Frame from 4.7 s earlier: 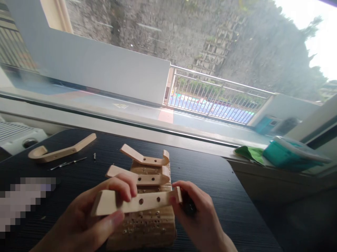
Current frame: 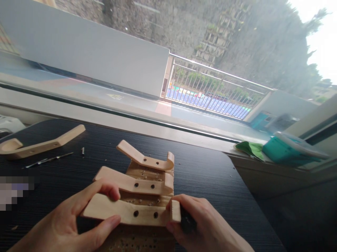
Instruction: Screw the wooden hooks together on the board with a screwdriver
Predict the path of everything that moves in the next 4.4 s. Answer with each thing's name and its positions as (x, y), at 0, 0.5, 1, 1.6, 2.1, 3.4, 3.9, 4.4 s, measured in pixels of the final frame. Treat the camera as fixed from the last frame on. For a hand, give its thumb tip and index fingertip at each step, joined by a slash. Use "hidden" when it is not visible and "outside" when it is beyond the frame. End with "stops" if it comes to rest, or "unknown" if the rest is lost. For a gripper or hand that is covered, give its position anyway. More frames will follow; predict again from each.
wooden hook: (133, 213) (132, 213) (132, 212) (131, 215) (133, 215) (126, 224) (130, 223) (139, 226)
black-handled screwdriver: (187, 219) (251, 208) (179, 210) (171, 204) (195, 229) (184, 229) stops
small metal screw: (83, 151) (83, 151) (83, 151) (83, 151) (83, 151) (83, 151) (101, 174) (134, 217)
right hand: (171, 225)/(164, 215) (257, 200)/(238, 208) (150, 201)/(163, 217) (162, 186)/(172, 207) (169, 234)/(167, 207) (164, 234)/(158, 207) (165, 233)/(160, 206) (166, 237)/(160, 217)

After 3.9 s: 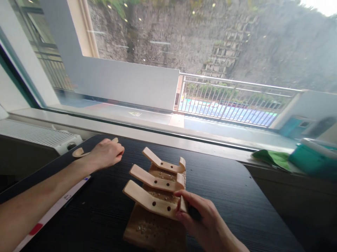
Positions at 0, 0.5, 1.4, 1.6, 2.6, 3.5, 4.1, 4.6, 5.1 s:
wooden hook: (153, 203) (159, 205) (162, 205) (163, 206) (161, 206) (159, 204) (159, 205) (159, 206) (159, 208)
black-handled screwdriver: (194, 212) (194, 213) (195, 213) (195, 213) (210, 211) (167, 178) (167, 179) (166, 183) (168, 183)
small metal screw: (131, 172) (156, 200) hidden hidden (155, 201) (155, 198) (155, 199) (154, 201) hidden
left hand: (121, 154)/(119, 158) (156, 191)/(162, 197) (157, 200)/(164, 206) (158, 199)/(163, 207) (154, 198)/(164, 192) (151, 196)/(155, 200) (151, 197)/(156, 198) (149, 198)/(152, 204) (153, 200)/(158, 199)
right hand: (178, 213)/(174, 195) (178, 215)/(174, 202) (178, 217)/(175, 203) (177, 216)/(174, 202) (195, 207)/(190, 188) (155, 174)/(161, 181) (155, 175)/(163, 183) (153, 181)/(160, 186) (155, 180)/(161, 187)

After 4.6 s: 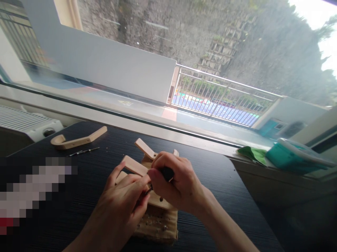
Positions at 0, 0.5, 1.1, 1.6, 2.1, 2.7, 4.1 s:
wooden hook: (153, 198) (153, 199) (151, 199) (150, 199) (148, 199) (151, 199) (140, 199)
black-handled screwdriver: (164, 176) (166, 175) (156, 172) (149, 179) (147, 180) (149, 174) (151, 180)
small metal screw: (147, 193) hidden hidden hidden hidden hidden (139, 201)
left hand: (143, 190)/(146, 196) (146, 192)/(152, 191) (142, 189)/(148, 195) (141, 194)/(148, 196) (136, 192)/(144, 191) (144, 188)/(147, 196) (119, 186)/(118, 165)
right hand: (151, 173)/(158, 179) (152, 173)/(159, 180) (147, 186)/(148, 181) (154, 184)/(146, 192) (152, 186)/(147, 192) (152, 180)/(149, 189) (160, 179)/(162, 184)

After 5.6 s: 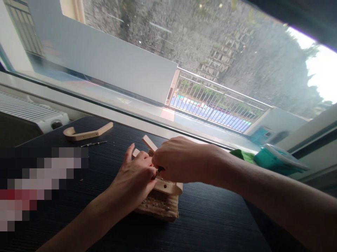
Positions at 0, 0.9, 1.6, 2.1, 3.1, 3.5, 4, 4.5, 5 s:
black-handled screwdriver: (160, 169) (163, 171) (162, 168) (165, 167) (165, 164) (163, 166) (165, 168) stops

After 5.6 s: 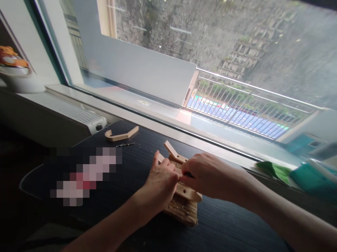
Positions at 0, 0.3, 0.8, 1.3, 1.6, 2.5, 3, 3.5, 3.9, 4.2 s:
wooden hook: (179, 189) (179, 190) (180, 189) (180, 189) (181, 188) (180, 187) (180, 187) (178, 186) (171, 182) (171, 182)
black-handled screwdriver: (189, 175) (194, 179) (196, 181) (187, 175) (182, 171) (182, 171) (182, 172) (181, 175) stops
left hand: (177, 179)/(179, 180) (179, 185)/(178, 185) (181, 184)/(177, 184) (180, 176)/(182, 172) (183, 175)/(185, 170) (183, 175)/(180, 176) (183, 176)/(179, 177) (178, 178)/(178, 177) (101, 148)/(115, 146) (89, 152)/(108, 147)
right hand: (185, 176)/(194, 185) (189, 179)/(194, 190) (192, 181)/(193, 189) (182, 176)/(186, 184) (184, 171)/(182, 176) (184, 168)/(186, 177) (186, 169)/(183, 176) (186, 175)/(184, 185) (185, 174)/(188, 184) (186, 174)/(188, 183)

